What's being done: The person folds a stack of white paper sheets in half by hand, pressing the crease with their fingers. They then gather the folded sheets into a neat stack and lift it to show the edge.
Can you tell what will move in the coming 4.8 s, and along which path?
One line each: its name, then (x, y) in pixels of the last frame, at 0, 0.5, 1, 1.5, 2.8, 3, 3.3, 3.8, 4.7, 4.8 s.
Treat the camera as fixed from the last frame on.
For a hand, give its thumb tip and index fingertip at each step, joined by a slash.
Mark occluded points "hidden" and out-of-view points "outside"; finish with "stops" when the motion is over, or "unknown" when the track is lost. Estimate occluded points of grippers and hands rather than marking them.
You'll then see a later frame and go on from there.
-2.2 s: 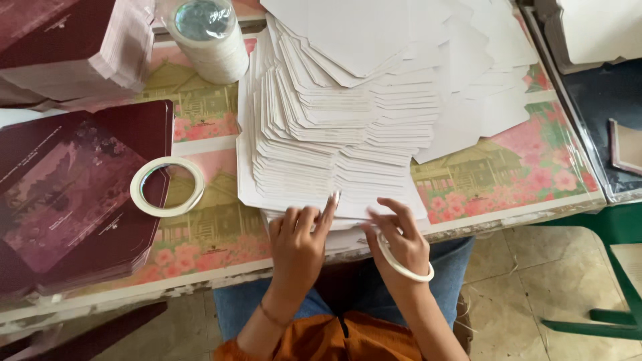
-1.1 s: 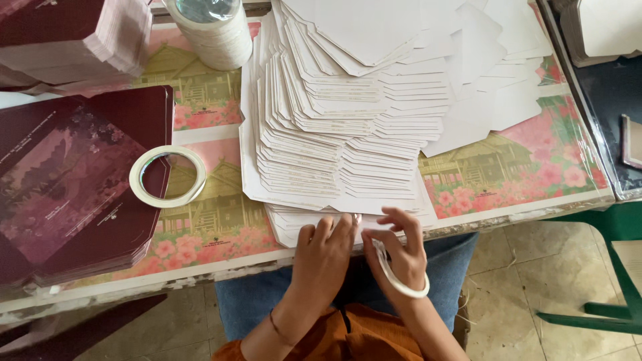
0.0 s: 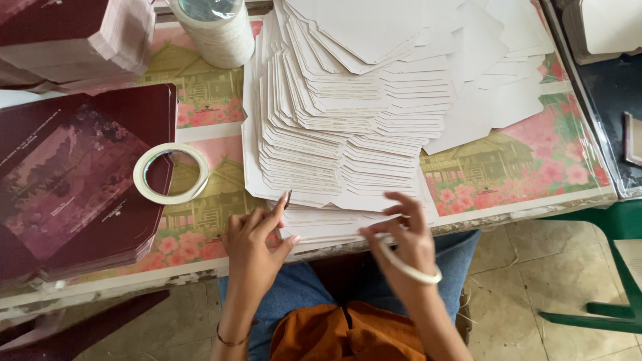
thin white tape roll: (409, 263) (413, 256) (418, 249) (414, 254) (415, 257) (410, 255) (419, 258) (405, 258) (346, 269) (353, 270)
left hand: (298, 243)/(287, 201) (348, 240)/(340, 197) (330, 192)/(352, 177) (326, 241)/(345, 229) (296, 244)/(287, 204) (312, 242)/(301, 200) (349, 227)/(356, 211) (332, 241)/(346, 232) (296, 248)/(283, 203) (296, 248)/(284, 203)
right hand: (364, 235)/(371, 238) (367, 235)/(381, 238) (371, 221)/(383, 218) (371, 233)/(372, 231) (368, 236)/(378, 235) (366, 234)/(377, 237) (371, 227)/(385, 228) (367, 228)/(370, 228) (305, 247)/(309, 246) (310, 244)/(314, 244)

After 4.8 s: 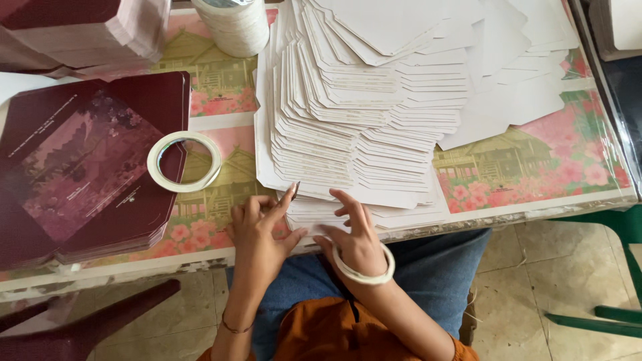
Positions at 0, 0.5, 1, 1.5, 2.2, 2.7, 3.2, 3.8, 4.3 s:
thin white tape roll: (363, 264) (416, 253) (427, 248) (409, 267) (356, 263) (417, 250) (437, 253) (415, 270) (366, 255)
left hand: (306, 240)/(295, 195) (332, 236)/(324, 195) (334, 181)/(369, 166) (347, 236)/(363, 222) (305, 240)/(296, 196) (327, 234)/(314, 179) (349, 187)/(373, 168) (352, 234)/(369, 220) (294, 234)/(288, 196)
right hand: (320, 237)/(325, 236) (376, 232)/(388, 233) (393, 212)/(392, 209) (376, 235)/(376, 235) (314, 240)/(317, 239) (377, 232)/(389, 232) (396, 211)/(401, 212) (383, 241)/(381, 241) (323, 242)/(326, 237)

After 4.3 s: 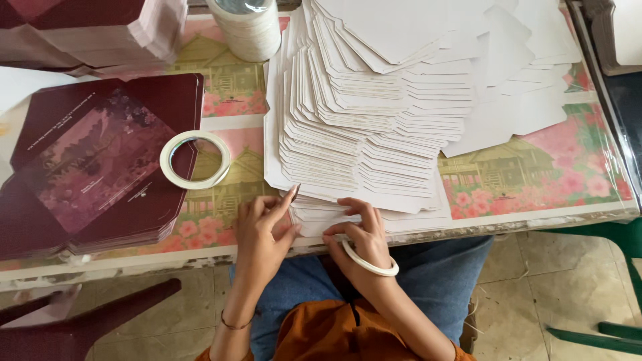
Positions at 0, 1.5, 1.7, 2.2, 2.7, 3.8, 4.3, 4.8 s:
stack of white envelope blanks: (361, 112) (369, 108) (366, 110) (366, 111) (364, 111) (373, 106) (370, 109) (377, 101)
thin white tape roll: (369, 257) (427, 251) (425, 253) (401, 265) (360, 263) (443, 250) (426, 253) (443, 269)
left hand: (298, 234)/(295, 197) (337, 191)/(367, 171) (343, 233)/(362, 221) (300, 219)/(306, 188) (307, 236)/(297, 192) (358, 190)/(386, 172) (348, 244)/(371, 228) (349, 241)/(377, 227)
right hand: (328, 242)/(330, 238) (391, 219)/(392, 219) (389, 223)/(390, 226) (360, 242)/(359, 235) (319, 242)/(319, 239) (399, 215)/(407, 219) (390, 225)/(396, 226) (412, 233)/(410, 229)

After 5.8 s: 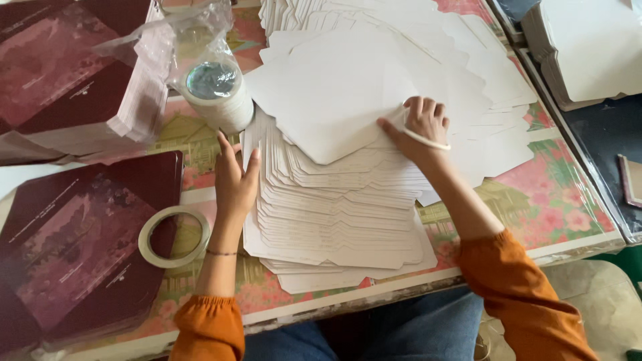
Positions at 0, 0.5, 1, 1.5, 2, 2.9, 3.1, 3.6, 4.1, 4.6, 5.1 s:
stack of white envelope blanks: (336, 150) (325, 162) (333, 200) (338, 263) (337, 257) (339, 268) (337, 271) (340, 273) (328, 303) (349, 273) (303, 125)
thin white tape roll: (424, 135) (404, 156) (430, 219) (481, 260) (430, 135) (453, 207) (445, 173) (472, 273) (467, 330) (488, 332) (525, 226)
left hand: (259, 157)/(220, 138) (267, 148)/(219, 125) (269, 217)/(227, 186) (273, 278)/(222, 252) (278, 258)/(240, 227) (269, 347)/(203, 323) (265, 345)/(198, 324) (252, 348)/(211, 319) (229, 343)/(202, 290) (255, 313)/(192, 266) (229, 265)/(115, 181)
right hand: (380, 129)/(409, 111) (361, 148)/(390, 129) (381, 211)/(405, 186) (437, 235)/(447, 204) (400, 126)/(400, 102) (409, 203)/(414, 175) (409, 168)/(412, 138) (419, 255)/(447, 232) (427, 314)/(433, 283) (425, 307)/(472, 268) (449, 220)/(474, 158)

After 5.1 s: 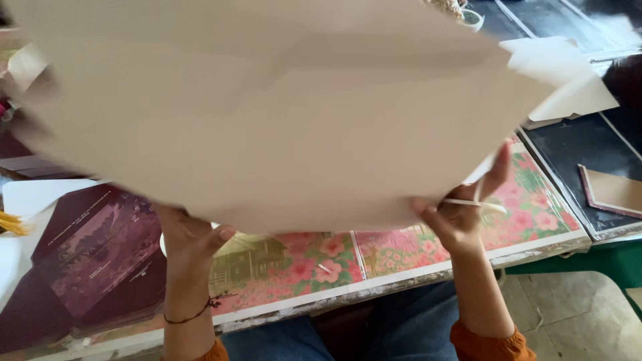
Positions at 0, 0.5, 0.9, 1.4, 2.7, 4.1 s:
stack of white envelope blanks: (301, 125) (306, 193) (302, 204) (311, 206) (320, 188) (386, 224)
thin white tape roll: (475, 205) (461, 207) (454, 226) (445, 253) (421, 201) (499, 254)
left hand: (243, 238)/(163, 169) (255, 215)/(206, 152) (254, 240)/(128, 166) (197, 219)/(157, 171) (286, 217)/(221, 187) (297, 260)/(238, 211)
right hand: (419, 205)/(434, 155) (406, 212)/(470, 147) (413, 222)/(491, 161) (394, 233)/(442, 202) (400, 207)/(426, 167) (490, 222)/(544, 199)

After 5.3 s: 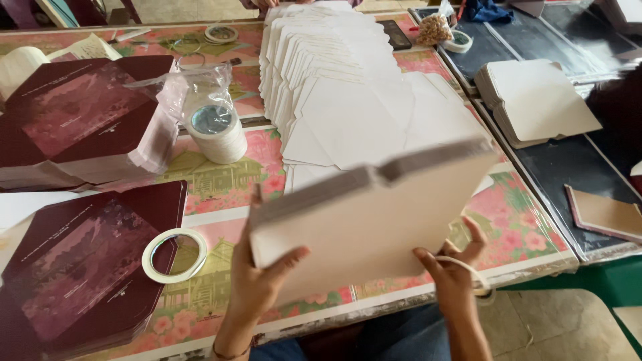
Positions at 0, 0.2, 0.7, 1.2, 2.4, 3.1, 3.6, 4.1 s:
stack of white envelope blanks: (371, 221) (362, 217) (457, 219) outside (543, 104) stops
thin white tape roll: (461, 274) (498, 267) (555, 260) hidden (462, 128) (459, 159) (460, 187) (455, 254)
small loose pile of white sheets: (441, 110) (441, 110) (441, 110) (441, 110) (430, 100) (427, 140) (413, 178) (381, 240)
long fanned pile of white sheets: (336, 95) (336, 95) (336, 95) (336, 95) (346, 81) (342, 84) (336, 88) (331, 107)
left hand: (307, 257)/(264, 202) (279, 229)/(275, 216) (330, 233)/(282, 210) (274, 257)/(227, 234) (353, 208)/(354, 165) (356, 197)/(354, 152) (335, 152)/(307, 113) (329, 254)/(290, 226)
right hand: (421, 259)/(463, 225) (481, 293)/(470, 225) (516, 242)/(578, 217) outside (424, 112)/(458, 100) (426, 143)/(452, 135) (422, 173)/(450, 164) (412, 239)/(444, 227)

